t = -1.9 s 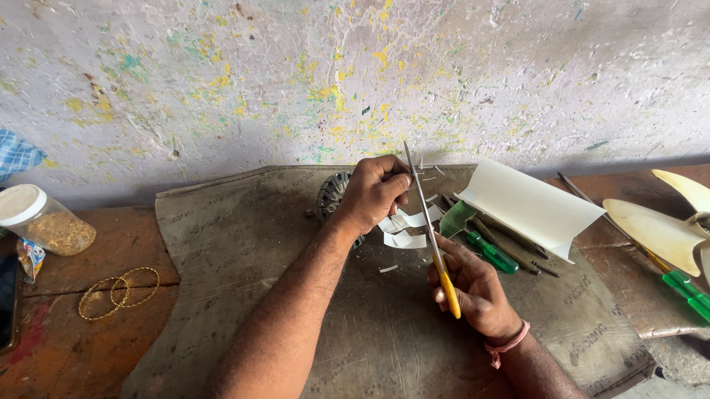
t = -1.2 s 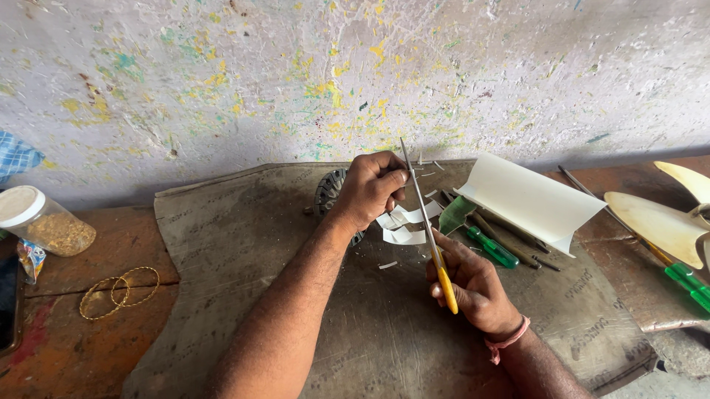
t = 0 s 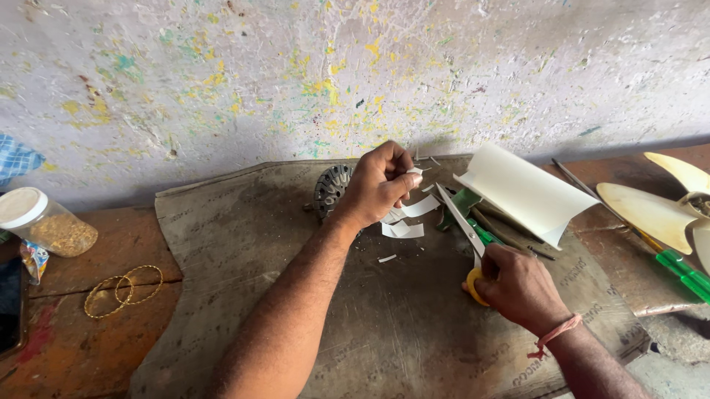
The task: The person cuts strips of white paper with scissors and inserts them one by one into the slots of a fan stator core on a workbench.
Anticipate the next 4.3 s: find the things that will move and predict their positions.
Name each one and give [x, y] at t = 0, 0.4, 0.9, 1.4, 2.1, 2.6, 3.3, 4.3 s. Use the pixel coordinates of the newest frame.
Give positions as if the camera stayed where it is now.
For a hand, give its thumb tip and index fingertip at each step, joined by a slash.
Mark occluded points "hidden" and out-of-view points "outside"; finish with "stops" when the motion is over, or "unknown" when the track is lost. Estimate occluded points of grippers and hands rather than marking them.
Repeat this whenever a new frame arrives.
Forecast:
yellow-handled scissors: [478, 246] [464, 240] stops
round metal fan stator core: [336, 196] [336, 196] [336, 196] [336, 196] [336, 196] [336, 196] [353, 211] [357, 209]
small white paper piece: [415, 174] [422, 178] [432, 191] [436, 202] [428, 193] [403, 203] [367, 205] hidden
left hand: [419, 176]/[408, 174] [419, 180]/[420, 169] [425, 188]/[428, 183] [434, 201]/[433, 196] [425, 192]/[420, 191] [308, 133]/[320, 129] [363, 173]/[370, 171] [369, 176]/[368, 178]
right hand: [471, 282]/[493, 273] [464, 246]/[469, 239] [435, 194]/[438, 190] [446, 204]/[446, 202] [428, 205]/[429, 190] [406, 207]/[409, 199] [372, 215]/[374, 205] [369, 218]/[374, 216]

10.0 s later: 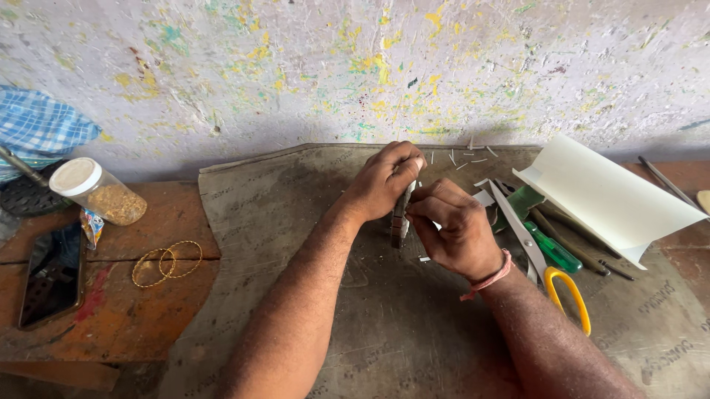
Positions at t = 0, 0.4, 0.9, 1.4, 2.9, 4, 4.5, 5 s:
round metal fan stator core: [402, 205] [403, 205] [401, 204] [402, 204] [412, 197] [414, 197] [414, 196] [419, 190]
left hand: [420, 162]/[423, 165] [421, 162]/[423, 165] [415, 163]/[416, 168] [420, 166]/[419, 169] [403, 182]/[395, 192] [399, 192]/[394, 199] [397, 192]/[396, 189] [413, 203]/[405, 190]
right hand: [415, 219]/[412, 214] [414, 218]/[414, 213] [414, 218]/[416, 208] [410, 221]/[412, 214] [396, 235]/[417, 158] [399, 236]/[421, 156] [399, 234]/[424, 155] [401, 228]/[431, 151]

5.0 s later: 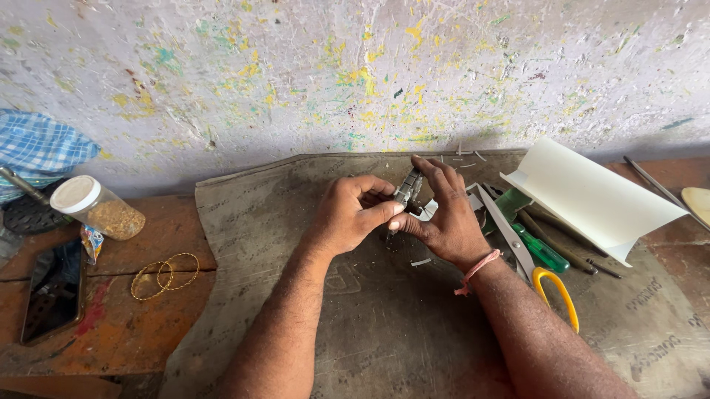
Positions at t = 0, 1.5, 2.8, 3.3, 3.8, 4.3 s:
left hand: [400, 207]/[393, 194] [396, 194]/[390, 184] [403, 191]/[388, 184] [398, 189]/[388, 186] [406, 191]/[388, 173] [402, 194]/[388, 181]
right hand: [389, 231]/[416, 156] [408, 204]/[406, 191] [428, 206]/[403, 161] [425, 207]/[398, 165] [430, 205]/[407, 163] [429, 206]/[408, 161]

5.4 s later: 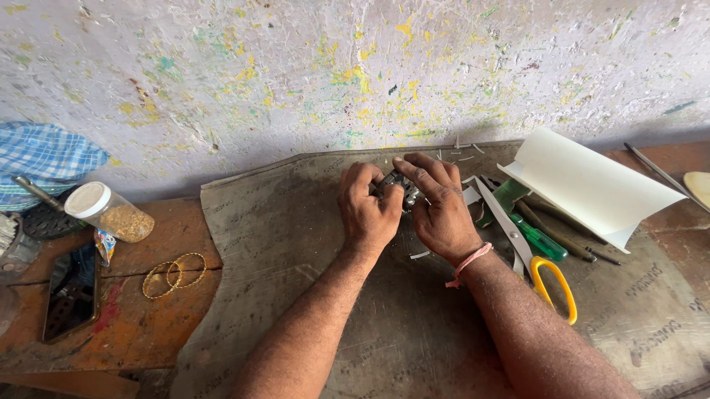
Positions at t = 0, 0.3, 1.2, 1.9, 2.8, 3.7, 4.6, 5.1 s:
round metal fan stator core: [398, 190] [398, 189] [396, 181] [389, 183] [386, 178] [388, 180] stops
small white paper piece: hidden hidden hidden hidden hidden [441, 208] [453, 205] [458, 279]
left hand: [387, 186]/[380, 187] [382, 180]/[373, 184] [365, 169]/[363, 165] [367, 185]/[360, 168] [376, 177]/[364, 158] [364, 169]/[353, 156] [339, 161]/[338, 156] [452, 274]/[450, 259]
right hand: [427, 204]/[397, 162] [425, 206]/[402, 155] [424, 201]/[429, 152] [423, 205]/[419, 157] [438, 165]/[448, 139] [437, 211]/[437, 202] [462, 205]/[456, 187] [465, 275]/[459, 267]

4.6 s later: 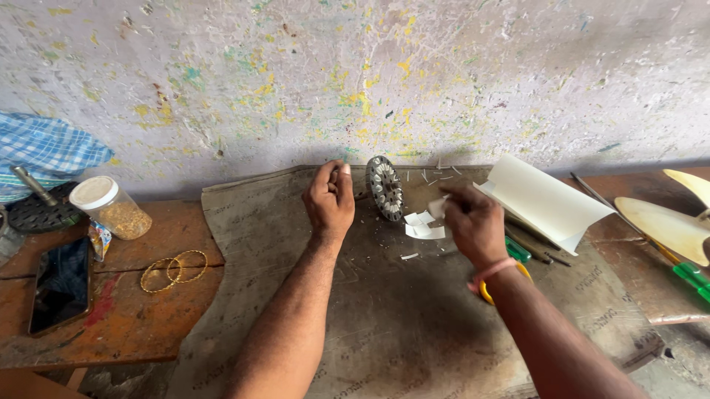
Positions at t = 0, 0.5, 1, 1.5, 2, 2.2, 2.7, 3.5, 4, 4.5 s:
yellow-handled scissors: [497, 273] [497, 273] [497, 273] [497, 273] [497, 273] [497, 273] [497, 273] [497, 273] [497, 273] [500, 249]
small white paper piece: [438, 207] [441, 270] [443, 269] [442, 272] [444, 272] [443, 272] [443, 271] stops
left hand: [346, 165]/[344, 162] [436, 265]/[434, 254] [437, 267]/[436, 230] [439, 268]/[439, 233] [436, 267]/[435, 249] [433, 267]/[434, 250] [429, 269]/[435, 248] [429, 270]/[436, 255] [429, 278]/[436, 264] [437, 276]/[437, 264]
right hand: [445, 207]/[440, 192] [446, 266]/[441, 261] [449, 268]/[442, 257] [449, 269]/[443, 262] [451, 270]/[446, 267] [450, 270]/[447, 268] [450, 271]/[440, 265] [464, 281]/[440, 270] [463, 252]/[452, 245] [479, 208]/[483, 200]

